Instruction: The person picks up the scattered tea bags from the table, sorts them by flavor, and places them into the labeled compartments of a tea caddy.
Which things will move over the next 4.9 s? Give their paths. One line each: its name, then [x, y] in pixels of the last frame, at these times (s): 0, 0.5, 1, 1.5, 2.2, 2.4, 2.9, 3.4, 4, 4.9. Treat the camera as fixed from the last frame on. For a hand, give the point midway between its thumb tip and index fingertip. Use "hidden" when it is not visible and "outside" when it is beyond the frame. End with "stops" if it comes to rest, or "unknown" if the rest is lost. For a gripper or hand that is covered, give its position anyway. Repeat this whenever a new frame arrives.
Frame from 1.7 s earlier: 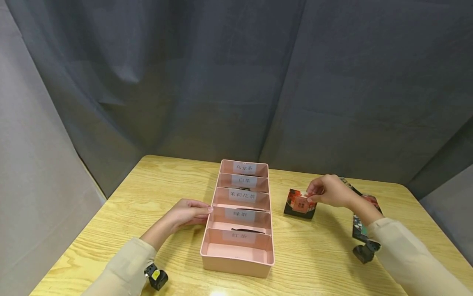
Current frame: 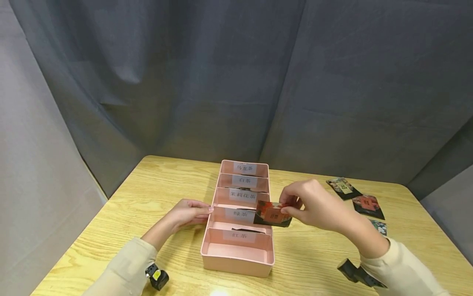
red and black tea bag: [273, 214] [254, 222] [246, 238] [245, 249] [246, 254] stops
green and black tea bag: [375, 229] [375, 229] [375, 229] [375, 229] [375, 229] [375, 229] [375, 229] [364, 230] [354, 229] [301, 232]
right hand: [287, 209] [270, 219] [263, 233] [264, 241] [268, 241] [282, 231] [324, 217] [363, 221] [358, 226] [309, 230]

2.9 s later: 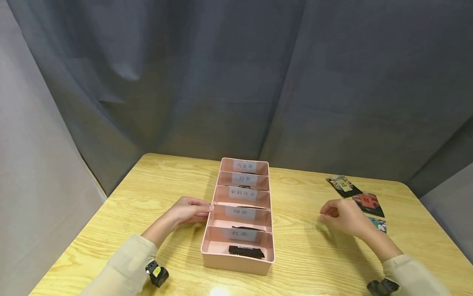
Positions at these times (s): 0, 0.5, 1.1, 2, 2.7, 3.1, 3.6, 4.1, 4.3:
green and black tea bag: [376, 225] [366, 228] [356, 227] [304, 230] [305, 231] [299, 231] [291, 227] [293, 204] hidden
right hand: [324, 215] [363, 218] [358, 224] [309, 228] [317, 225] [314, 222] [308, 216] [311, 197] unknown

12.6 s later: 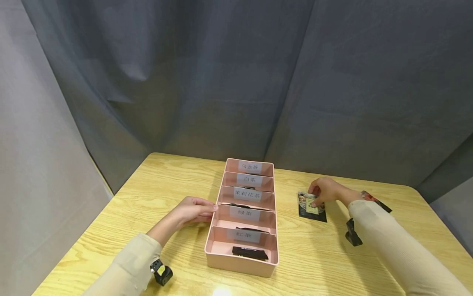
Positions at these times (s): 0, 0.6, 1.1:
yellow and black tea bag: [312, 206] [310, 202] [309, 195]
right hand: [315, 199] [318, 191] [318, 184]

